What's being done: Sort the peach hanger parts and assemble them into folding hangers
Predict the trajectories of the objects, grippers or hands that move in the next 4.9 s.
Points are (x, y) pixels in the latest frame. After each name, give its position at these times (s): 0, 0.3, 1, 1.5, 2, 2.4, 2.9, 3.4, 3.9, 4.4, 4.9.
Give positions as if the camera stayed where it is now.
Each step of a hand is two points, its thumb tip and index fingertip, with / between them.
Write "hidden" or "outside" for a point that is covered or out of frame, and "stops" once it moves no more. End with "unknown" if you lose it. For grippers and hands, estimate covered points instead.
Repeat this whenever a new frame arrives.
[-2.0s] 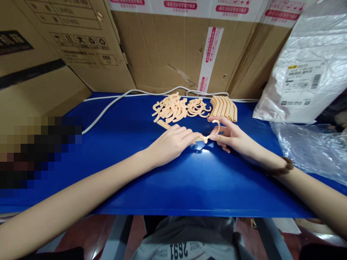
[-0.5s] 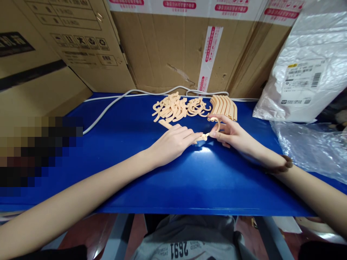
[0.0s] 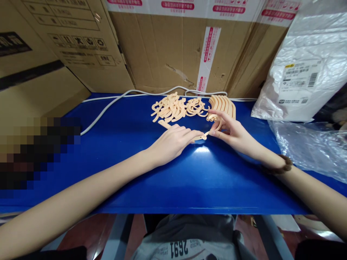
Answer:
peach curved hanger arm: (181, 131) (180, 133) (180, 134) (178, 137) (177, 147) (175, 146) (175, 147) (174, 147) (174, 147) (171, 150) (171, 149)
peach hanger hook: (218, 123) (217, 122) (217, 123) (214, 123) (195, 115) (192, 113) (196, 115) stops
peach curved hanger arm: (233, 106) (233, 106) (233, 106) (233, 106) (233, 106) (244, 119) (248, 105) (214, 125) (208, 137) stops
left hand: (195, 141)/(202, 135) (196, 141)/(200, 136) (197, 142)/(194, 141) (195, 142)/(197, 139) (197, 131)/(193, 133) (194, 132)/(190, 131) (195, 130)/(195, 129) (194, 129)/(196, 128) (195, 128)/(199, 130) (195, 132)/(196, 133) (194, 132)/(198, 133)
right hand: (210, 131)/(206, 112) (209, 131)/(206, 112) (208, 133)/(204, 117) (206, 134)/(203, 113) (241, 115)/(239, 95) (241, 113)/(248, 107) (246, 108)/(242, 107) (214, 123)/(210, 130) (202, 138)/(201, 135) (203, 141)/(199, 138) (204, 142)/(199, 138)

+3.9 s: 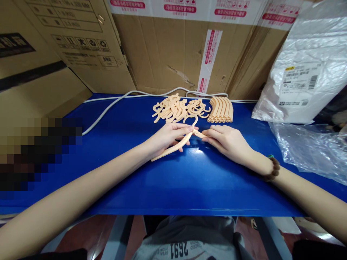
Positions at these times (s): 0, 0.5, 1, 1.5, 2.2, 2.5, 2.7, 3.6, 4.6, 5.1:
peach curved hanger arm: (175, 148) (172, 151) (172, 150) (173, 150) (173, 151) (173, 150) (174, 148) (170, 142) (169, 138) (171, 142)
peach hanger hook: (196, 118) (197, 119) (197, 118) (199, 120) (198, 121) (199, 120) (199, 121) (203, 121) (198, 118) (201, 121)
peach curved hanger arm: (209, 139) (210, 142) (211, 141) (213, 138) (213, 140) (213, 140) (214, 140) (213, 144) (202, 120) (206, 124)
left hand: (196, 129)/(200, 131) (196, 134)/(197, 135) (195, 134)/(199, 134) (195, 135)/(199, 135) (195, 138)/(198, 139) (195, 137)/(198, 138) (194, 135)/(198, 140) (196, 141)/(192, 139) (195, 140)/(189, 135) (198, 146)/(192, 139)
right hand: (203, 139)/(201, 136) (204, 143)/(200, 139) (205, 144)/(200, 139) (203, 141)/(203, 139) (202, 144)/(199, 143) (202, 144)/(198, 142) (202, 144)/(201, 142) (204, 146)/(205, 145) (209, 141)/(201, 132) (206, 143)/(199, 133)

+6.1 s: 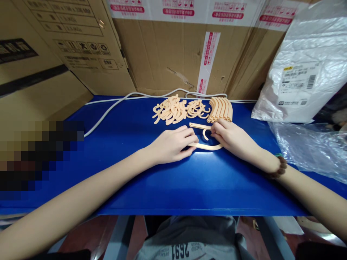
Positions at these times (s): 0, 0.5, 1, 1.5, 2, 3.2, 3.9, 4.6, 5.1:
peach curved hanger arm: (206, 147) (206, 147) (206, 147) (205, 147) (206, 146) (210, 142) stops
peach hanger hook: (204, 133) (204, 134) (205, 135) (205, 134) (205, 134) (211, 127) (210, 124) (210, 125) (208, 126)
peach curved hanger arm: (207, 128) (206, 130) (206, 130) (207, 130) (208, 130) (215, 122) (215, 117) (215, 118) (213, 120)
peach notched hanger extension: hidden hidden (172, 98) (172, 98) (174, 99) (184, 138) (184, 139) (184, 141) (182, 143)
left hand: (196, 146)/(195, 146) (195, 148)/(199, 146) (196, 144)/(198, 140) (175, 96)/(175, 96) (177, 98)/(173, 97) (191, 143)/(186, 140) (190, 140)/(186, 144) (189, 142)/(186, 146) (193, 147)/(182, 144)
right hand: (213, 133)/(213, 134) (213, 132)/(212, 133) (214, 133)/(213, 133) (201, 150)/(199, 143) (201, 149)/(202, 147) (206, 144)/(206, 143) (204, 145)/(201, 138) (205, 146)/(202, 139) (202, 147)/(201, 140)

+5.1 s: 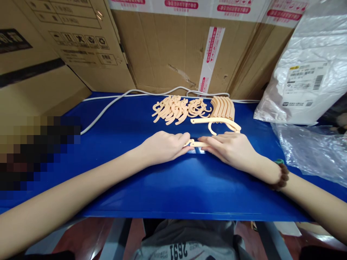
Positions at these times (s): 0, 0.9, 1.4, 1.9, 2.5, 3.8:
peach curved hanger arm: (211, 144) (210, 146) (211, 147) (210, 149) (210, 149) (206, 153)
peach hanger hook: (210, 126) (207, 131) (208, 130) (208, 131) (207, 130) (206, 139)
peach curved hanger arm: (215, 120) (211, 127) (213, 123) (213, 124) (213, 123) (207, 132)
peach notched hanger extension: (182, 144) (181, 146) (181, 147) (180, 149) (179, 150) (177, 153)
left hand: (193, 148)/(182, 144) (193, 149)/(179, 146) (192, 149)/(180, 147) (190, 149)/(179, 149) (190, 149)/(180, 150) (186, 156)/(179, 152)
right hand: (203, 148)/(202, 141) (204, 150)/(199, 144) (204, 150)/(199, 142) (202, 151)/(200, 145) (203, 151)/(200, 145) (211, 139)/(210, 138)

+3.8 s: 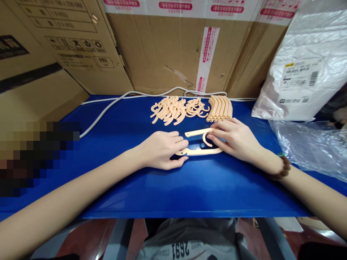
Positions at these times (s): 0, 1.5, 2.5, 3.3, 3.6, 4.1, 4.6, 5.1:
peach curved hanger arm: (204, 152) (198, 151) (200, 153) (190, 156) (186, 152) (179, 136) (178, 132) (176, 132)
peach hanger hook: (204, 138) (208, 127) (205, 132) (197, 143) (196, 145) (186, 142) (182, 142) (182, 142)
peach curved hanger arm: (205, 131) (217, 122) (212, 127) (207, 146) (204, 152) (185, 149) (183, 149) (180, 149)
peach notched hanger extension: (176, 152) (194, 142) (195, 148) (191, 142) (193, 140) (190, 137) (187, 134) (187, 134)
left hand: (185, 155)/(178, 152) (176, 139)/(183, 144) (183, 145)/(186, 144) (182, 139)/(180, 139) (192, 149)/(185, 144) (181, 138)/(186, 137) (182, 130)/(183, 131) (176, 108)/(170, 106)
right hand: (210, 138)/(209, 137) (214, 132)/(216, 131) (210, 138)/(210, 135) (207, 151)/(203, 150) (207, 157)/(201, 154) (202, 149)/(203, 143) (201, 153)/(202, 148) (203, 148)/(204, 146)

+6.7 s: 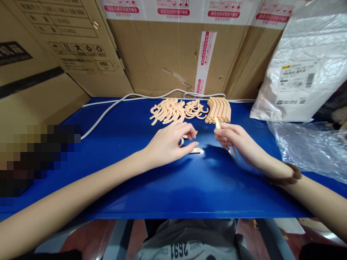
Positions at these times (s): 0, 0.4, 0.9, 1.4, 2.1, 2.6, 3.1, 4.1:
peach notched hanger extension: (219, 127) (213, 136) (211, 138) (212, 140) (211, 140) (211, 141) (211, 144) (210, 148)
left hand: (199, 143)/(194, 139) (192, 156)/(190, 150) (193, 150)/(191, 148) (193, 147)/(189, 146) (194, 146)/(194, 144) (194, 147)/(192, 144) (194, 149)/(194, 147) (194, 150)/(194, 148)
right hand: (213, 131)/(219, 138) (210, 138)/(214, 143) (207, 140)/(211, 144) (206, 141)/(205, 144) (201, 144)/(205, 147) (202, 144)/(202, 148) (202, 147)/(203, 144) (203, 149)/(200, 142)

